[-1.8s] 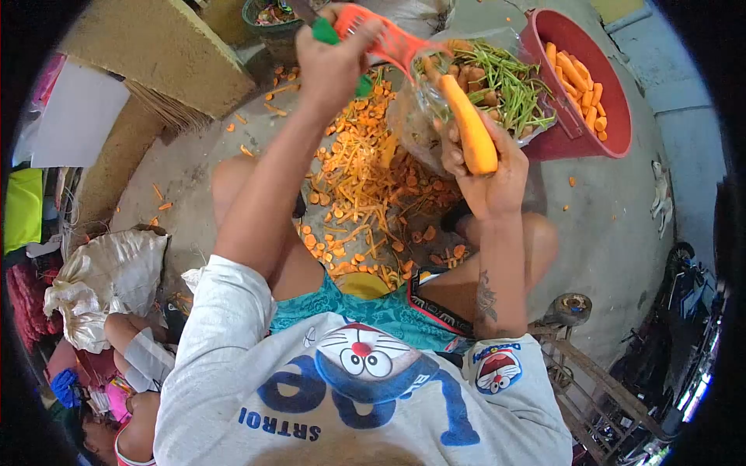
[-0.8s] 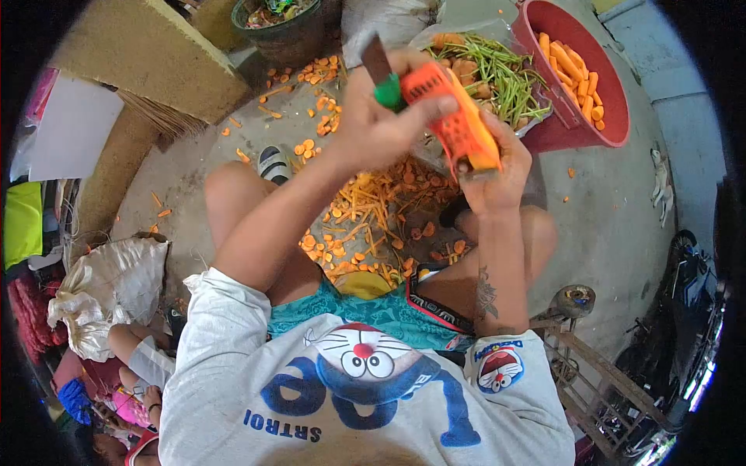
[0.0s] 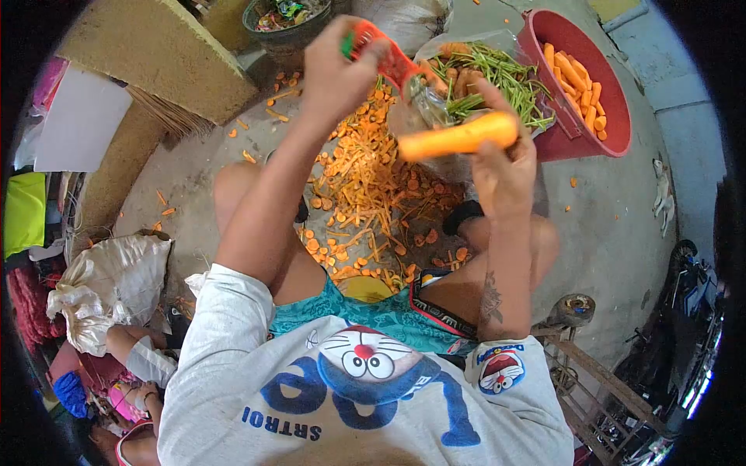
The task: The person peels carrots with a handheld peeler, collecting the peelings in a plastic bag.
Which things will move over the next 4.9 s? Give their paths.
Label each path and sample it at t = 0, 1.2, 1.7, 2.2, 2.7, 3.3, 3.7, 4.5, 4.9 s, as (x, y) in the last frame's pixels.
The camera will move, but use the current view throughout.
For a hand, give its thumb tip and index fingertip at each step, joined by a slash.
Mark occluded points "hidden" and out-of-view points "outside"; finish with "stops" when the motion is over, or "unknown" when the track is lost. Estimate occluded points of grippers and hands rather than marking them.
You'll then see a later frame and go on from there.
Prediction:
orange plastic peeler: (390, 57) (367, 141) (351, 129) (370, 87) (413, 149) (441, 114) (451, 116) (403, 52) (415, 80)
green-handled knife: (349, 45) (384, 87) (363, 75) (365, 65) (425, 105) (391, 75) (404, 80) (344, 40) (362, 51)
short tapered carrot: hidden hidden hidden (469, 79) (459, 119) (464, 144) (470, 148) (470, 132) (454, 139)
left hand: (386, 39)/(372, 34) (370, 100)/(360, 93) (355, 87)/(345, 81) (361, 77)/(355, 61) (415, 119)/(414, 94) (444, 94)/(437, 78) (458, 96)/(450, 81) (400, 45)/(385, 40) (421, 69)/(411, 67)
right hand: (492, 119)/(483, 88) (621, 85)/(607, 72) (469, 90)/(468, 87) (466, 75)/(467, 64) (452, 114)/(452, 113) (476, 114)/(460, 96) (479, 113)/(459, 95) (483, 118)/(460, 103) (470, 123)/(449, 101)

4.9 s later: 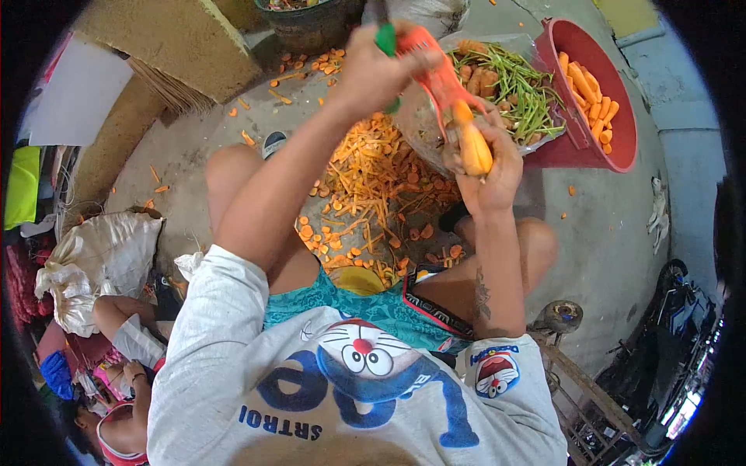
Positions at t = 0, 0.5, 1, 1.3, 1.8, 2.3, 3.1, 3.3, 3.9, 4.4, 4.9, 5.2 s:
orange plastic peeler: (437, 75) (414, 47) (461, 112) (423, 59) (465, 124) (438, 76) (428, 116) (437, 146) (381, 126) (370, 110) (347, 105) (352, 102)
green-handled knife: (386, 38) (355, 26) (409, 73) (363, 34) (416, 87) (378, 43) (428, 84) (447, 102) (400, 70) (385, 54) (360, 43) (363, 41)
short tapered carrot: (471, 140) (475, 135) (483, 145) (474, 133) (482, 156) (476, 144) (488, 115) (484, 121) (558, 113) hidden hidden hidden
left hand: (446, 65)/(434, 61) (410, 30)/(399, 27) (461, 88)/(451, 75) (417, 36)/(407, 33) (471, 102)/(460, 80) (440, 61)/(427, 45) (431, 87)/(421, 71) (437, 107)/(436, 88) (389, 85)/(377, 78) (372, 70)/(364, 61) (346, 59)/(343, 51) (351, 61)/(348, 51)
right hand: (489, 126)/(470, 100) (494, 122)/(471, 100) (498, 122)/(475, 100) (491, 121)/(470, 101) (500, 114)/(482, 92) (495, 125)/(473, 101) (499, 117)/(497, 100) (490, 116)/(493, 100) (577, 110)/(568, 96) (508, 76)/(507, 71) (492, 131)/(493, 105) (524, 94)/(533, 65)

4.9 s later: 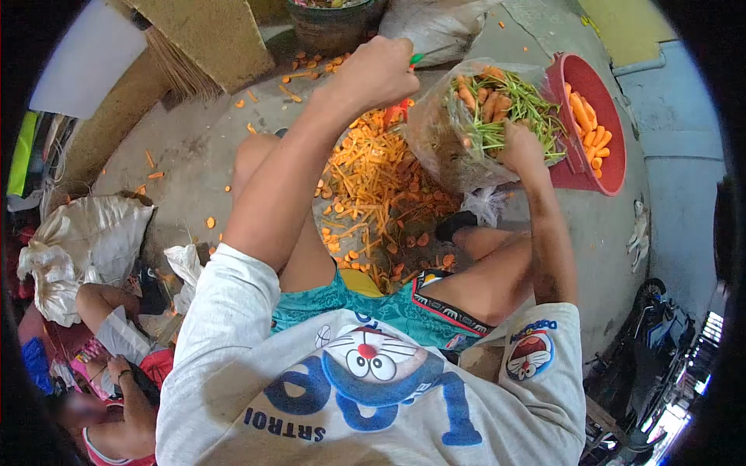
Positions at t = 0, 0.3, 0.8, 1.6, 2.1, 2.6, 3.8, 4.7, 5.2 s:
orange plastic peeler: (395, 113) (398, 111) (439, 143) (459, 158) (480, 109) (466, 67) (504, 134) (480, 91) (486, 101)
green-handled knife: (416, 58) (418, 57) (464, 105) (478, 118) (450, 67) (420, 35) (466, 93) (435, 51) (442, 64)
slender carrot: hidden (538, 111) (530, 126) (512, 142) (516, 149) (513, 160) (511, 170) (509, 164) (513, 160)
left hand: (403, 71)/(397, 62) (406, 73)/(401, 63) (449, 111)/(457, 95) (466, 125)/(468, 109) (486, 92)/(473, 84) (465, 44)/(457, 45) (509, 107)/(502, 96) (481, 83)/(470, 74) (485, 80)/(472, 71)
right hand: (504, 152)/(507, 128) (542, 124)/(552, 100) (531, 123)/(529, 113) (512, 143)/(503, 139) (532, 144)/(518, 126) (530, 151)/(511, 125) stops

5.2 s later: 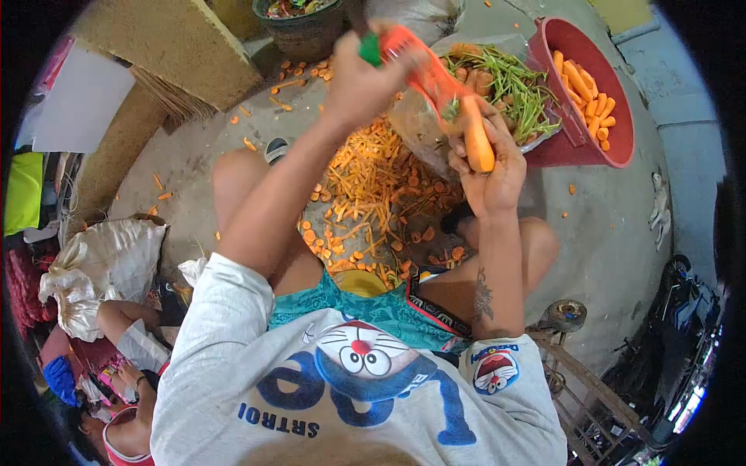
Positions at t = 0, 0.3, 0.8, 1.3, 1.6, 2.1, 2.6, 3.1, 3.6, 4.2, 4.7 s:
orange plastic peeler: (430, 76) (412, 57) (452, 112) (440, 92) (422, 105) (415, 145) (397, 141) (410, 61) (424, 58) (429, 67) (422, 67)
green-handled knife: (371, 48) (350, 33) (403, 81) (382, 61) (423, 85) (436, 98) (418, 90) (366, 38) (362, 32) (369, 39) (366, 40)
slender carrot: (477, 136) (473, 137) (483, 133) (491, 124) (484, 109) (478, 116) (464, 108) (604, 82) hidden hidden hidden
left hand: (422, 53)/(408, 47) (409, 40)/(394, 35) (452, 86)/(442, 73) (439, 71)/(429, 61) (413, 84)/(408, 67) (423, 106)/(426, 86) (403, 99)/(402, 87) (401, 45)/(390, 41) (410, 35)/(404, 37) (425, 43)/(412, 44) (413, 44)/(404, 42)
right hand: (490, 124)/(466, 100) (493, 131)/(469, 106) (498, 119)/(480, 98) (516, 115)/(504, 102) (500, 113)/(494, 101) (489, 120)/(495, 103) (470, 121)/(450, 119) (605, 83)/(578, 62) (457, 114)/(448, 98) (484, 104)/(473, 98) (459, 110)/(454, 112)

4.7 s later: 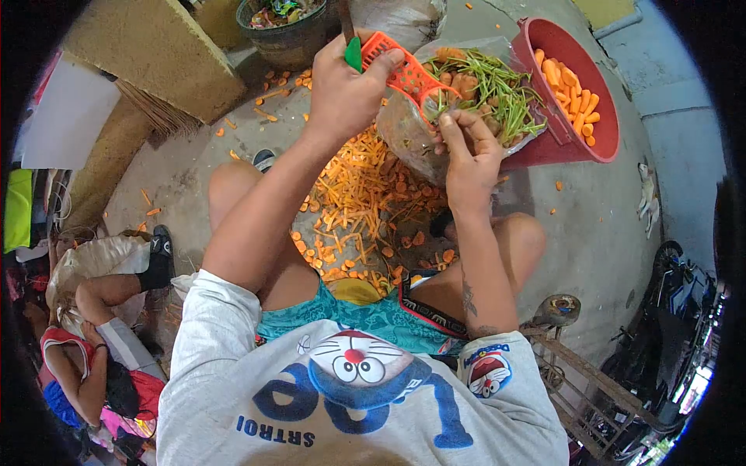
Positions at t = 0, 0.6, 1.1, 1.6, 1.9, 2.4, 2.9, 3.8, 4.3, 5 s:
orange plastic peeler: (409, 76) (401, 76) (387, 59) (415, 77) (416, 85) (424, 94) (427, 94) (420, 93) (374, 51) (378, 59)
green-handled knife: (353, 51) (342, 49) (324, 37) (341, 49) (347, 57) (361, 62) (367, 63) (362, 60) (311, 37) (325, 37)
left hand: (401, 54)/(392, 52) (391, 54)/(384, 55) (370, 34)/(365, 39) (400, 48)/(394, 51) (406, 40)/(400, 50) (418, 50)/(411, 59) (421, 53)/(418, 61) (415, 55)/(408, 63) (356, 23)/(354, 34) (365, 32)/(357, 41)
right hand: (446, 118)/(442, 119) (435, 127)/(432, 127) (451, 136)/(447, 146) (450, 144)/(447, 134) (449, 151)/(449, 142) (452, 157)/(455, 150) (451, 159)/(455, 151) (443, 154)/(443, 146) (463, 72)/(462, 67) (458, 90)/(477, 79)

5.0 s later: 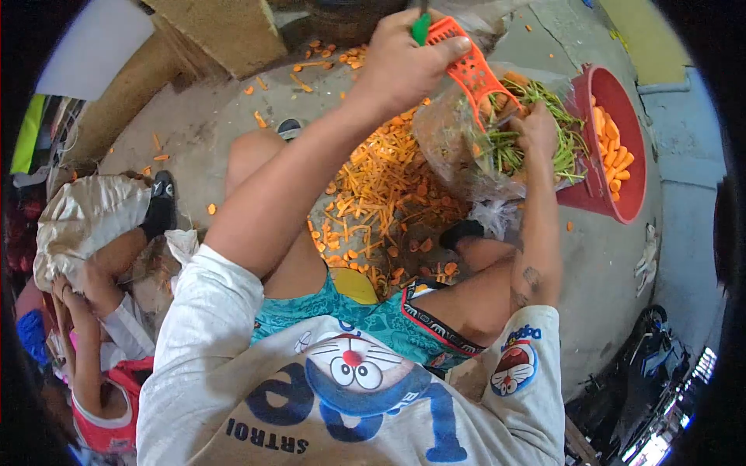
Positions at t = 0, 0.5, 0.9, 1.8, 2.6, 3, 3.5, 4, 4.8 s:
orange plastic peeler: (471, 72) (470, 89) (459, 174) (433, 168) (500, 148) (507, 145) (551, 148) (585, 169) (583, 167)
green-handled knife: (421, 28) (446, 50) (486, 136) (467, 124) (478, 97) (450, 168) (505, 163) (542, 180) (542, 179)
thick carrot: hidden (560, 116) (503, 175) (553, 177) (503, 188) (504, 188) (535, 190) (561, 208) (559, 206)
left hand: (467, 39)/(453, 45) (469, 67)/(459, 57) (464, 145)/(471, 122) (451, 141)/(442, 127) (504, 127)/(486, 101) (487, 149)/(487, 130) (463, 140)/(450, 118) (256, 350)/(256, 340) (260, 311)/(266, 313)
right hand: (513, 116)/(533, 110) (538, 109)/(547, 108) (498, 162)/(500, 158) (562, 179)/(549, 155) (509, 166)/(493, 148) (512, 167)/(508, 146) (548, 170)/(545, 153) (582, 195)/(576, 164) (582, 191)/(574, 160)

